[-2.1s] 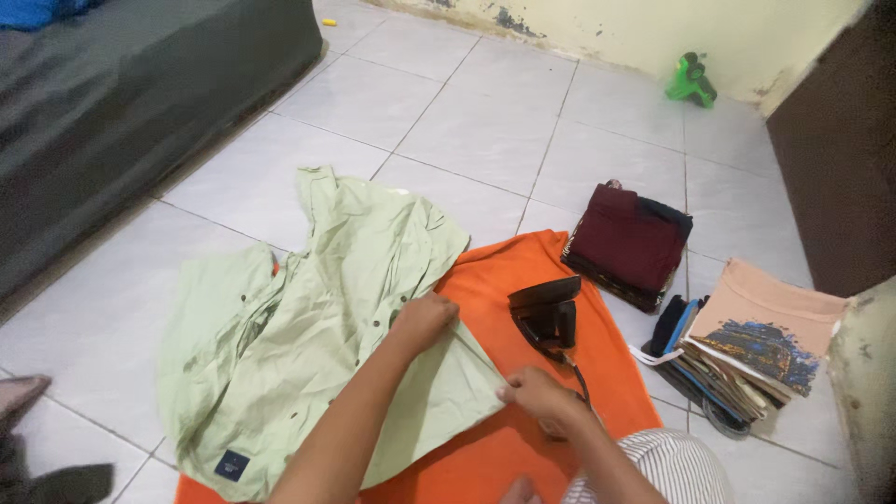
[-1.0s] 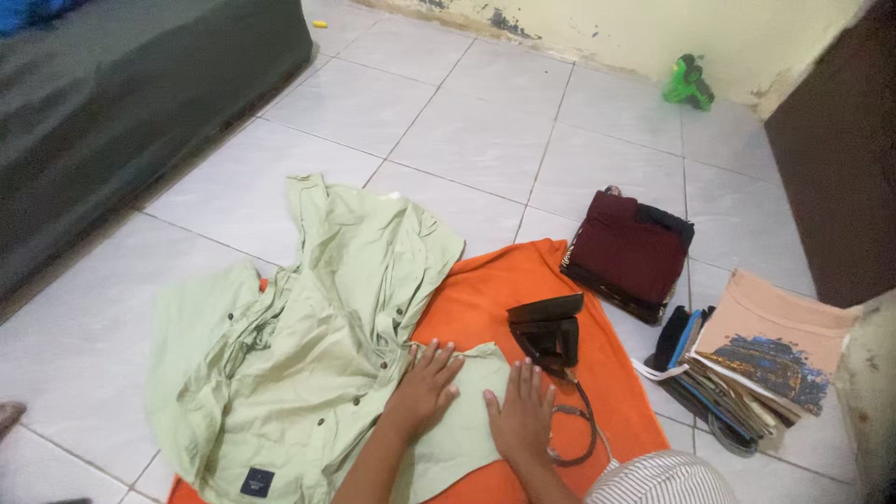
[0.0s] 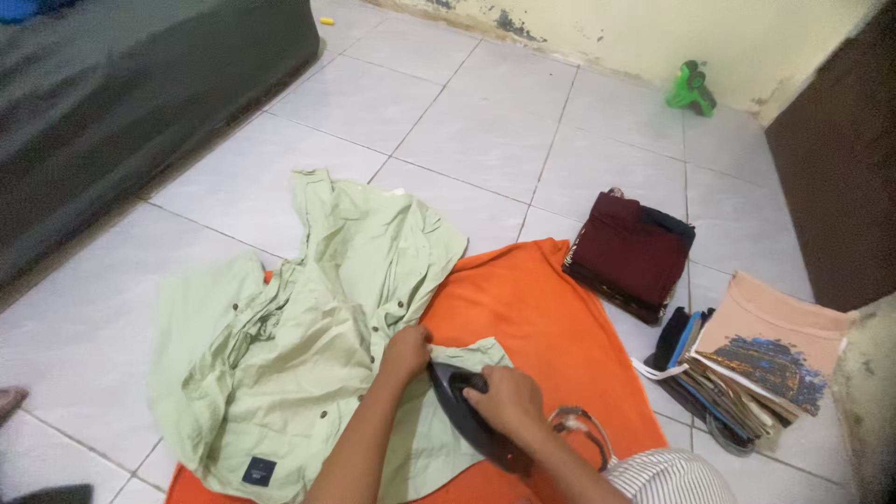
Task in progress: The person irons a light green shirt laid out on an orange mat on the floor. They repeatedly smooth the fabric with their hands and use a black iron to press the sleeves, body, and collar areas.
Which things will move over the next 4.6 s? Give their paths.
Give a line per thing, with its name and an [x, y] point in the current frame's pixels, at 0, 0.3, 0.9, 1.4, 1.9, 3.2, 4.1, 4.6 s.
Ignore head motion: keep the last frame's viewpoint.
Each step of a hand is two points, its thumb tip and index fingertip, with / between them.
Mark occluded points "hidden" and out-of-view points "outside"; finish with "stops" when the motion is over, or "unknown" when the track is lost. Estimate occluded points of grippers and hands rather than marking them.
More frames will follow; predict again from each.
black iron: [476, 412] [490, 401] [496, 387] [495, 389] [482, 421] [490, 432] [499, 431] [482, 457]
left hand: [425, 347]/[428, 341] [421, 343]/[418, 342] [461, 428]/[454, 404] [418, 491]/[420, 483] outside/[408, 493] [337, 460]/[301, 441] [324, 451]/[308, 443] outside
right hand: [466, 392]/[487, 387] [488, 376]/[508, 371] [483, 366]/[509, 356] [494, 377]/[508, 365] [498, 409]/[498, 397] [506, 419]/[501, 406] [514, 422]/[509, 408] [496, 445]/[493, 431]

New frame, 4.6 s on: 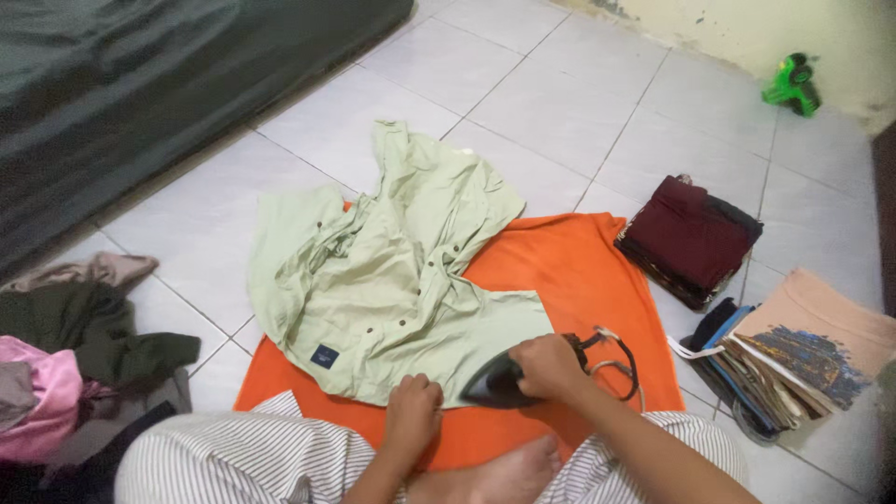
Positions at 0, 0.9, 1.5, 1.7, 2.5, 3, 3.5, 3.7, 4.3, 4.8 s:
black iron: [510, 378] [532, 318] [536, 322] [520, 334] [477, 376] [498, 336] [508, 316] [531, 331] [508, 363] [506, 383]
left hand: [436, 409]/[438, 403] [438, 407]/[438, 373] [441, 408]/[441, 374] [444, 373]/[450, 360] [437, 353]/[444, 323] [436, 353]/[444, 322] [448, 364]/[443, 322] [444, 366]/[442, 323] [437, 364]/[444, 325] [434, 365]/[442, 327]
right hand: [523, 370]/[522, 359] [539, 304]/[542, 298] [541, 304]/[549, 287] [521, 290]/[535, 269] [497, 330]/[498, 330] [508, 289]/[509, 288] [514, 279]/[516, 272] [527, 302]/[533, 294] [504, 373]/[517, 351] [501, 407]/[512, 381]

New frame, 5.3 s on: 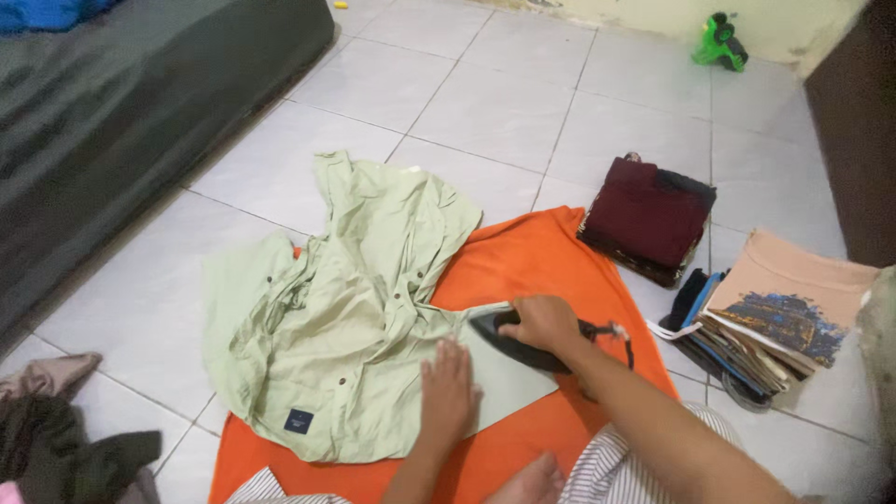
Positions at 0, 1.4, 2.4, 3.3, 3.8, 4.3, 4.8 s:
light green shirt: [364, 311] [369, 319] [363, 280] [406, 260] [406, 268] stops
black iron: [522, 339] [579, 305] [581, 305] [581, 305] [578, 305] [497, 385] [493, 408]
left hand: [478, 386]/[462, 345] [429, 435]/[426, 436] [331, 320]/[333, 314] [457, 379]/[453, 366] [454, 403]/[435, 370] [437, 422]/[424, 393] [409, 405]/[405, 385]
right hand: [502, 334]/[522, 317] [591, 314]/[599, 312] [445, 419]/[436, 417] [541, 367]/[531, 328] [574, 324]/[597, 320] [484, 375]/[517, 358] [478, 404]/[508, 383]

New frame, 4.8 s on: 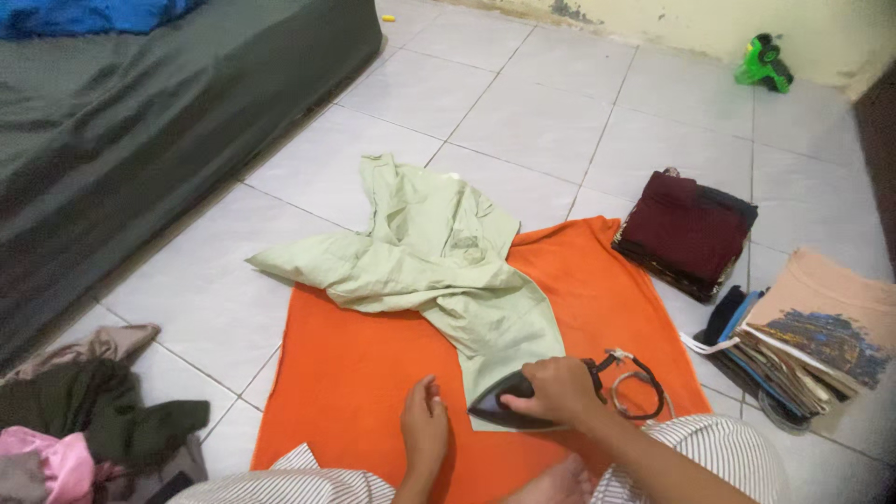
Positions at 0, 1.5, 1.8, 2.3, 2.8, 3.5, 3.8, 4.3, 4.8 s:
black iron: [522, 398] [529, 346] [506, 361] [531, 330] [500, 363] [524, 403] [500, 399] [533, 384] [516, 367]
left hand: [434, 399]/[431, 379] [454, 357]/[437, 341] [444, 347]/[432, 332] [377, 373]/[373, 363] [423, 370]/[422, 359] [410, 370]/[410, 360] [434, 372]/[429, 359] [393, 392]/[391, 383] [476, 417]/[467, 432]
right hand: [504, 400]/[533, 383] [514, 333]/[533, 335] [489, 365]/[505, 358] [519, 307]/[536, 315] [489, 332]/[503, 344] [507, 413]/[528, 385] [479, 410]/[507, 385] [513, 391]/[536, 364] [493, 367]/[524, 354]

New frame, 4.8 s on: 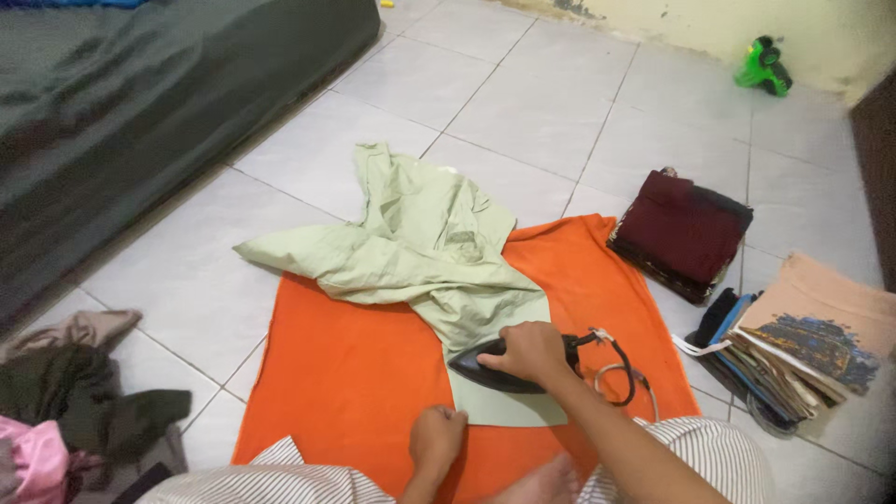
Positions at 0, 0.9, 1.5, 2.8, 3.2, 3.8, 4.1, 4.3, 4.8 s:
light green shirt: [428, 259] [428, 259] [428, 259] [433, 261] [373, 309] [357, 292] [397, 282] [420, 307] [417, 317]
black iron: [504, 363] [540, 359] [569, 346] [608, 295] [628, 283] [635, 276] stops
left hand: [463, 411]/[454, 427] [442, 380]/[439, 369] [445, 380]/[447, 378] [445, 282]/[423, 266] [239, 360]/[211, 346] [301, 375]/[272, 378] [281, 377]/[264, 366] [265, 372]/[182, 360] [290, 325]/[285, 313]
right hand: [481, 362]/[512, 349] [517, 344]/[552, 342] [553, 308]/[582, 319] [678, 290]/[655, 293] [597, 281]/[606, 276] [456, 232]/[453, 228] [536, 275]/[563, 242] [569, 377]/[578, 329] [456, 380]/[442, 352]

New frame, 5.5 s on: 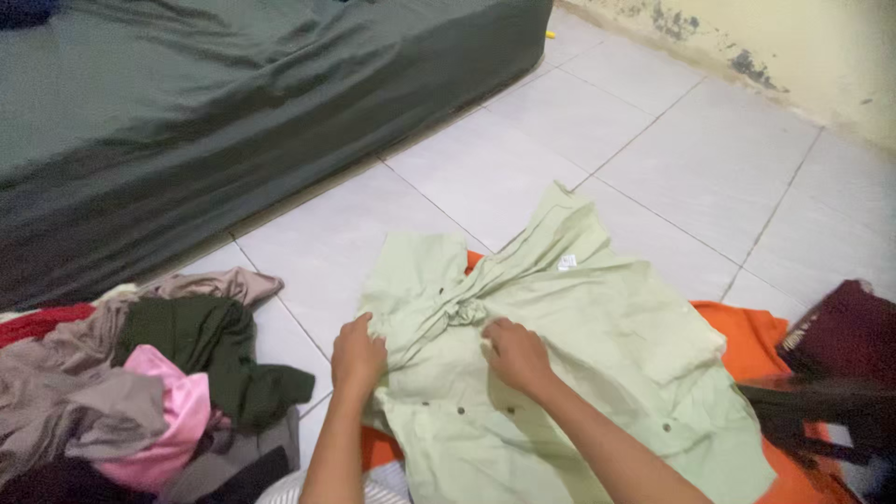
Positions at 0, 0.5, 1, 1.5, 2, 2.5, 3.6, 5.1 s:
light green shirt: [546, 361] [541, 338] [541, 339] [549, 343] [552, 344] [534, 356] [538, 392] [548, 364]
left hand: [382, 337]/[366, 314] [436, 321]/[419, 289] [412, 304]/[412, 296] [445, 349]/[461, 337] [474, 321]/[472, 337] [467, 324]/[477, 325] [487, 365]/[499, 362] [481, 266]/[483, 257]
right hand: [491, 348]/[487, 339] [473, 307]/[489, 294] [486, 288]/[496, 286] [495, 294]/[490, 290] [515, 317]/[506, 304] [516, 266]/[532, 255] [548, 381]/[551, 356] [617, 296]/[604, 270]

